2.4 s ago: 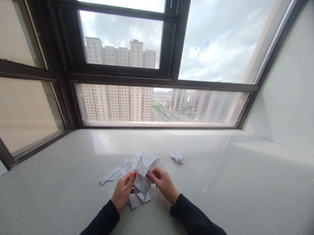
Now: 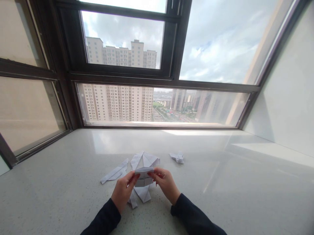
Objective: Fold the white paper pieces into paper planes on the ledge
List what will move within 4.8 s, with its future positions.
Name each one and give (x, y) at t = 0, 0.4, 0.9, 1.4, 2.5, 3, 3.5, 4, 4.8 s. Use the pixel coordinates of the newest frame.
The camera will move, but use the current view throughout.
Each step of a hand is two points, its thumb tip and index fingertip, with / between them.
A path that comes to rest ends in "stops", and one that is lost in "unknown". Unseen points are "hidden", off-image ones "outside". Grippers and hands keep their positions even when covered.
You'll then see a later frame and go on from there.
square folded white paper bundle: (144, 177) (145, 178) (144, 178) (146, 179) (184, 171) stops
triangular folded white paper: (143, 193) (143, 193) (143, 193) (143, 193) (143, 193) (143, 193) (143, 193) (143, 185) (143, 178)
left hand: (140, 177)/(142, 177) (141, 181)/(143, 181) (142, 183)/(145, 175) (144, 187)/(150, 181) (142, 181)/(145, 174) (142, 181)/(145, 173) (138, 180)/(142, 173) (144, 194)/(143, 176) (140, 178)/(141, 178)
right hand: (149, 173)/(147, 176) (148, 176)/(147, 179) (147, 179)/(146, 183) (148, 175)/(147, 179) (186, 168)/(191, 173) (189, 170)/(190, 169) (190, 169)/(190, 164) (181, 159)/(181, 158) (151, 171)/(151, 163)

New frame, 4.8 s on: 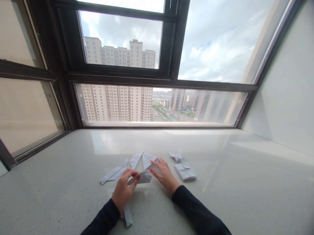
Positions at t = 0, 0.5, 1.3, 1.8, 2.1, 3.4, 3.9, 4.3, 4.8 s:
triangular folded white paper: (143, 178) (139, 175) (135, 168) (131, 165) (130, 165) (143, 170) (144, 170) (143, 181) (143, 183)
triangular folded white paper: (149, 161) (156, 166) (150, 180) (149, 178) (152, 178) (146, 170) (147, 170) (146, 182) (146, 186)
left hand: (140, 178)/(141, 178) (135, 171)/(136, 169) (137, 172)/(139, 173) (133, 170)/(136, 169) (133, 170)/(135, 169) (141, 178)/(140, 167) (141, 178)/(141, 166) (143, 178)/(151, 185) (145, 180)/(153, 191)
right hand: (151, 171)/(150, 162) (163, 162)/(158, 158) (158, 165)/(156, 163) (155, 167)/(156, 169) (159, 163)/(159, 166) (154, 167)/(155, 158) (149, 172)/(149, 170) (148, 175)/(149, 174) (146, 179)/(148, 177)

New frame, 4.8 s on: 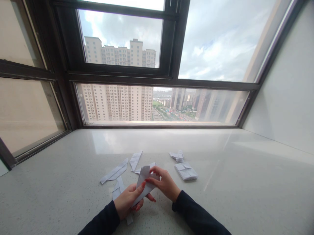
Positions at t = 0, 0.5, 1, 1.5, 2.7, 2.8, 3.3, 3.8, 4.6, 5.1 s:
triangular folded white paper: (142, 185) (142, 186) (142, 186) (134, 173) (131, 172) (132, 172) (132, 173) (136, 174) stops
triangular folded white paper: (146, 186) (145, 187) (145, 188) (137, 171) (135, 170) (136, 170) (136, 171) (139, 172) stops
triangular folded white paper: (151, 168) (151, 168) (151, 168) (152, 171) (143, 189) (142, 190) (149, 175) (151, 176) (148, 173) (148, 174)
left hand: (145, 180)/(154, 191) (147, 184)/(154, 191) (146, 182)/(152, 200) (137, 172)/(141, 177) (135, 170)/(141, 172) (135, 170)/(141, 172) (136, 171)/(140, 173) (140, 174)/(138, 188) (141, 176)/(138, 195) (140, 176)/(140, 196)
right hand: (146, 179)/(148, 177) (145, 181)/(148, 179) (146, 183)/(148, 180) (156, 165)/(156, 165) (145, 187)/(147, 178) (145, 183)/(148, 179) (153, 166)/(154, 166) (158, 164)/(157, 163) (153, 166)/(153, 166) (150, 171)/(153, 175)

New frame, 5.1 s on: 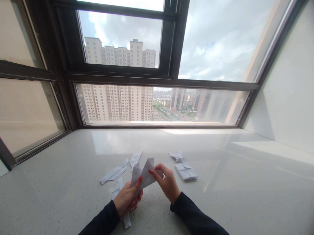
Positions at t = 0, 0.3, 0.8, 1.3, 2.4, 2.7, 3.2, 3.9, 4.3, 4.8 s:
triangular folded white paper: (136, 176) (135, 174) (137, 173) hidden (141, 184) (141, 184) (141, 186) (141, 181) stops
triangular folded white paper: (138, 174) (137, 172) (139, 171) hidden (142, 184) (142, 184) (142, 186) (142, 181) stops
triangular folded white paper: (148, 174) (148, 174) (142, 184) (142, 187) (142, 187) (142, 188) (143, 190) (144, 184) stops
left hand: (140, 176)/(140, 196) (138, 173)/(146, 190) (137, 172)/(145, 191) unknown
right hand: (151, 171)/(154, 175) (153, 169)/(154, 172) (148, 174)/(149, 179) (145, 178)/(147, 182) (145, 179)/(146, 182) (145, 179)/(147, 179) (144, 180)/(148, 179) (147, 175)/(149, 176) stops

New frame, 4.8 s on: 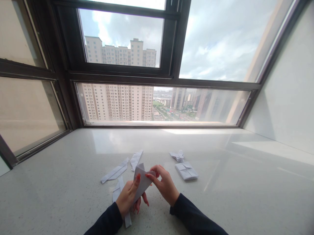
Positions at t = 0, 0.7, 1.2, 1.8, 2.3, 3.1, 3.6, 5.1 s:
triangular folded white paper: (141, 181) (141, 182) (141, 181) (141, 181) (141, 181) (146, 184) (158, 188) (205, 196)
triangular folded white paper: (142, 181) (142, 182) (142, 181) (142, 181) (142, 181) (146, 184) (158, 188) (205, 196)
triangular folded white paper: (144, 183) (143, 182) (143, 182) (143, 182) (142, 182) (146, 184) (158, 188) (205, 196)
left hand: (141, 176)/(151, 189) (134, 172)/(143, 200) (134, 172)/(149, 188) (141, 176)/(144, 199) (141, 176)/(151, 190) (149, 187)/(149, 204) (153, 198)/(152, 215) (153, 198)/(150, 211)
right hand: (147, 174)/(150, 178) (147, 175)/(149, 177) (147, 175)/(149, 177) (147, 175)/(149, 178) (146, 177)/(146, 175) (144, 183)/(144, 184) (158, 182)/(157, 187) (201, 181)/(203, 174)

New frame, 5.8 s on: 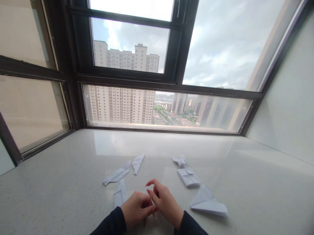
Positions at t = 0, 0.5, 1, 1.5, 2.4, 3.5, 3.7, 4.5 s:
long boat-shaped folded white paper: (120, 197) (120, 197) (120, 197) (120, 197) (137, 191) (147, 185) (147, 185) (147, 182)
long boat-shaped folded white paper: (117, 175) (117, 175) (117, 175) (117, 175) (117, 175) (126, 174) (127, 174) (152, 177)
left hand: (159, 208)/(154, 218) (134, 183)/(135, 179) (120, 187)/(126, 178) (124, 182)/(121, 175) (127, 175)/(131, 177) (121, 182)/(129, 173) (125, 181)/(129, 173) (141, 175)/(136, 165)
right hand: (149, 192)/(146, 188) (151, 191)/(147, 189) (150, 195)/(145, 191) (150, 196)/(145, 192) (148, 206)/(140, 199) (152, 183)/(155, 193) (152, 183)/(155, 192) (155, 181)/(150, 184)

